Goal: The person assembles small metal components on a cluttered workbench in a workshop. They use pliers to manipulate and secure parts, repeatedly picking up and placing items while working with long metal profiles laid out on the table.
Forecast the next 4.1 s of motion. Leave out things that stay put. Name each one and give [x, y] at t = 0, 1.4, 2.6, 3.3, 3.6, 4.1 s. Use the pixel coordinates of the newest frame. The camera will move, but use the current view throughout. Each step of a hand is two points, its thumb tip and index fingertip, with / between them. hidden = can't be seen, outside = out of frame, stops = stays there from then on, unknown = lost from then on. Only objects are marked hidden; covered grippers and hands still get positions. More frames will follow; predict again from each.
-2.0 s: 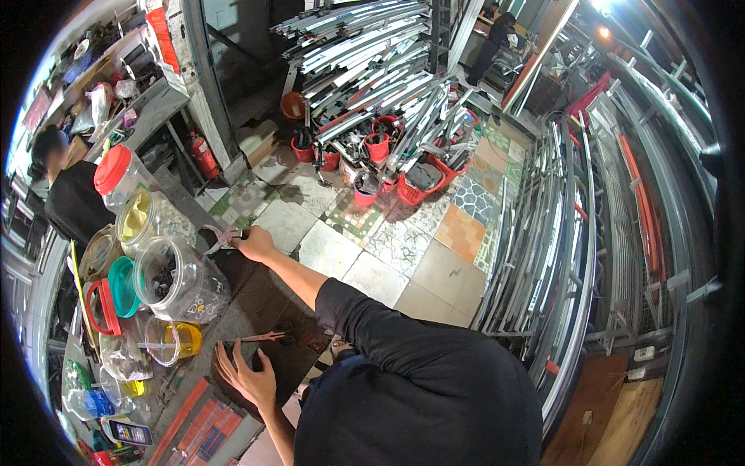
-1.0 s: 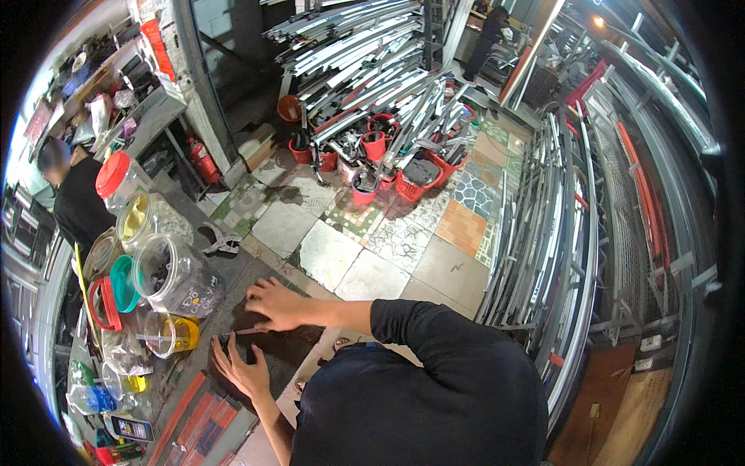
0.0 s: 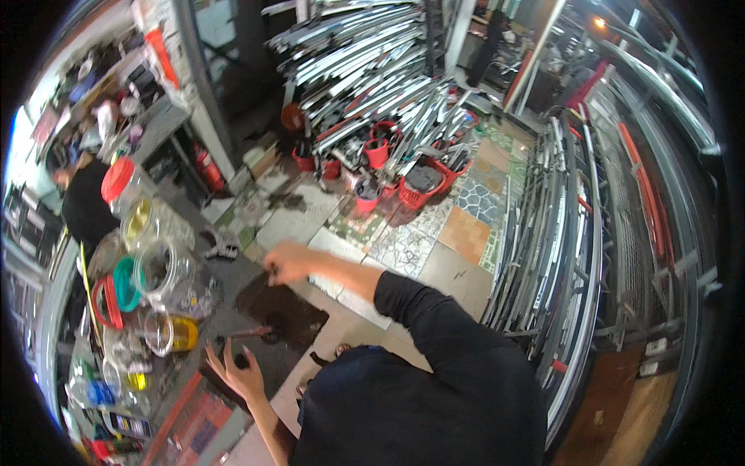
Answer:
black-handled scissors: [258, 332] [258, 332] [271, 345] [299, 348] [330, 387] [354, 325]
long thin cord: [265, 280] [453, 104] [315, 303] [275, 326] [277, 330] [323, 283]
left hand: [242, 351]/[227, 338] [269, 352]/[259, 337] [308, 343]/[298, 335] [319, 345]/[312, 343] [312, 396]/[301, 393] [321, 300]/[313, 308]
right hand: [274, 283]/[275, 270] [459, 98]/[463, 100] [442, 71]/[440, 70] [382, 101]/[378, 100] [386, 110]/[384, 110] [394, 120]/[391, 116]

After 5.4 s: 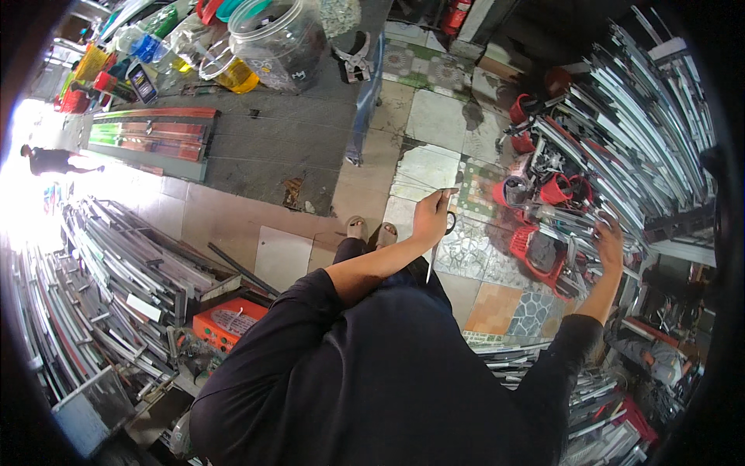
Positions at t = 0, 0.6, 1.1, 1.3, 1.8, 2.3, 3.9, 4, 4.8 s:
black-handled scissors: [439, 239] [476, 246] [506, 232] [497, 249] [499, 241] [526, 246] [557, 320] [560, 319] [585, 320]
long thin cord: [449, 191] [479, 198] [505, 211] [511, 212] [530, 223] [526, 221] [541, 219] [548, 223] [638, 236]
left hand: [447, 190]/[454, 190] [475, 203]/[478, 200] [512, 211]/[514, 204] [512, 208]/[512, 206] [526, 223]/[520, 218] [528, 217]/[525, 225] [547, 219]/[540, 219] [556, 223]/[548, 223] [639, 237]/[634, 240]
right hand: [597, 221]/[599, 212] [568, 182]/[567, 175] [514, 210]/[499, 207] [516, 219]/[510, 224] [542, 224]/[542, 226] [522, 253]/[526, 244] [559, 323]/[546, 319] [561, 323]/[549, 319] [580, 321]/[576, 318]

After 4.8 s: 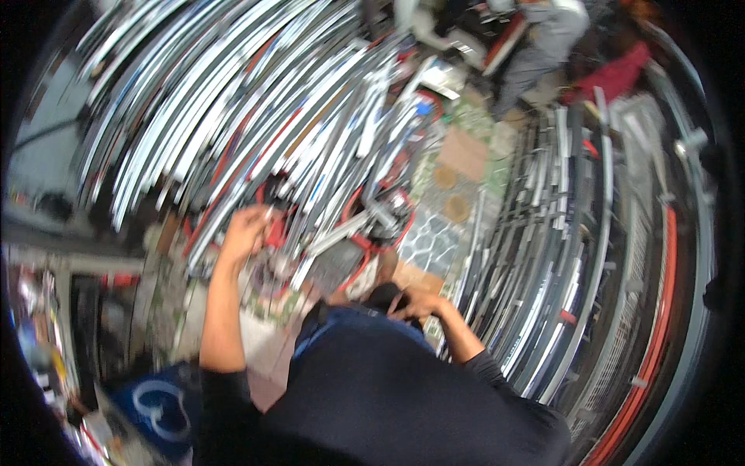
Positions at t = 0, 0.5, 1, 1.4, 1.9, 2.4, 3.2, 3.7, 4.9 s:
black-handled scissors: [398, 303] [415, 266] [405, 181] [423, 147] [468, 93] [466, 188] [456, 223] [457, 168] [456, 120]
long thin cord: [268, 214] [324, 205] [374, 188] [388, 175] [410, 124] [411, 106] [408, 90] [410, 107] [435, 67]
left hand: [269, 214]/[276, 218] [324, 194]/[329, 203] [378, 189]/[382, 197] [385, 174]/[385, 184] [385, 134]/[390, 144] [410, 101]/[412, 110] [403, 84]/[407, 91] [409, 102]/[409, 109] [433, 63]/[434, 71]
right hand: [392, 321]/[390, 317] [404, 277]/[404, 269] [394, 184]/[387, 176] [422, 137]/[414, 138] [468, 89]/[466, 87] [470, 179]/[459, 183] [459, 220]/[448, 229] [460, 166]/[451, 179] [464, 127]/[449, 126]

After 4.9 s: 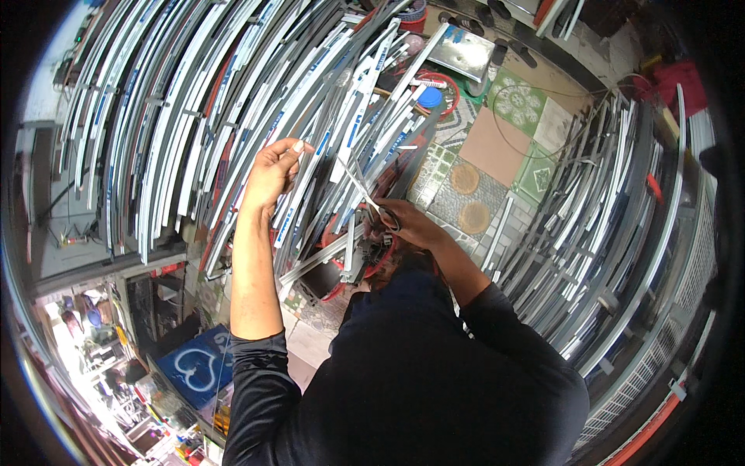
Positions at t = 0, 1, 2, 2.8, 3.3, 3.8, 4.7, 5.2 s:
black-handled scissors: [371, 202] [378, 108] [415, 135] [391, 120] [409, 123] [385, 151] [309, 344] [304, 354]
long thin cord: [309, 147] [358, 113] [343, 103] [360, 99] [262, 239] [281, 232] [340, 410] [314, 438]
left hand: [301, 145]/[309, 152] [358, 114]/[360, 123] [339, 99]/[347, 110] [361, 92]/[368, 100] [361, 98]/[367, 104] [292, 248]/[298, 235] [341, 399]/[340, 397] [312, 439]/[313, 437]
right hand: [374, 218]/[361, 210] [406, 97]/[382, 102] [428, 142]/[422, 155] [397, 132]/[394, 137] [425, 113]/[393, 134] [377, 139]/[384, 147] [314, 347]/[316, 344] [301, 357]/[308, 354]

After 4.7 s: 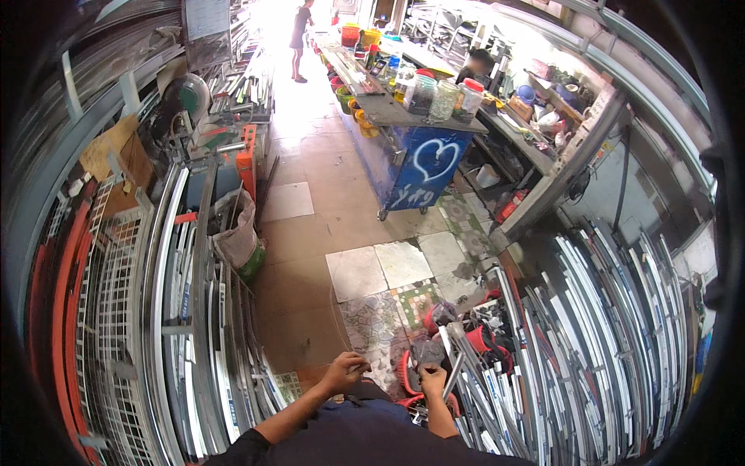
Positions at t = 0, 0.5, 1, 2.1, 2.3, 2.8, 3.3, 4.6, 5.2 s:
black-handled scissors: [426, 367] [385, 303] [403, 178] [413, 116] [413, 116] [413, 116] [413, 116] [413, 116] hidden
long thin cord: [349, 346] [317, 250] [313, 189] [376, 124] [374, 127] [363, 120] [348, 102] [367, 115] [360, 99]
small black plastic fitting: hidden hidden hidden [391, 101] [391, 101] [391, 101] [391, 101] [386, 102] [359, 86]
left hand: [367, 368]/[368, 366] [319, 249]/[319, 250] [313, 187]/[313, 192] [372, 122]/[377, 126] [372, 124]/[377, 129] [363, 115]/[366, 121] [348, 100]/[351, 103] [385, 109]/[386, 108] [358, 90]/[363, 97]
right hand: [417, 364]/[417, 368] [382, 295]/[381, 305] [400, 179]/[405, 183] [378, 124]/[374, 123] [376, 126]/[374, 126] [364, 122]/[362, 122] [348, 103]/[347, 104] [370, 114]/[368, 116] [360, 98]/[359, 101]

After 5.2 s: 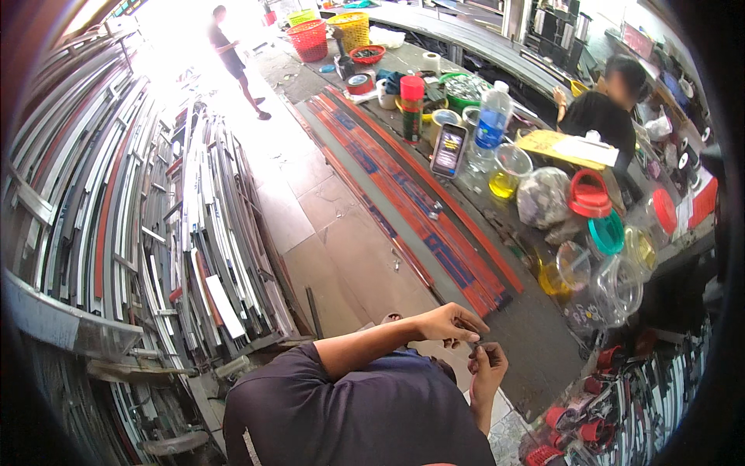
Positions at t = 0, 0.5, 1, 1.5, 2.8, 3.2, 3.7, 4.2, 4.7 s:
long thin cord: [478, 343] [433, 288] [419, 259] [422, 267] [420, 282] [421, 279] [421, 286] [431, 290] [429, 283]
small black plastic fitting: [477, 333] [427, 260] [410, 245] [419, 254] [421, 272] [421, 268] [423, 276] [431, 284] [430, 276]
left hand: [475, 340]/[483, 332] [425, 257]/[438, 260] [404, 242]/[416, 251] [414, 255]/[426, 256] [418, 275]/[423, 273] [416, 270]/[422, 268] [420, 279]/[425, 278] [427, 288]/[431, 285] [429, 279]/[430, 282]
right hand: [480, 347]/[478, 351] [438, 289]/[439, 295] [423, 261]/[423, 265] [423, 268]/[425, 271] [417, 283]/[437, 278] [417, 283]/[431, 283] [417, 287]/[435, 280] [425, 284]/[434, 279] [430, 286]/[427, 289]

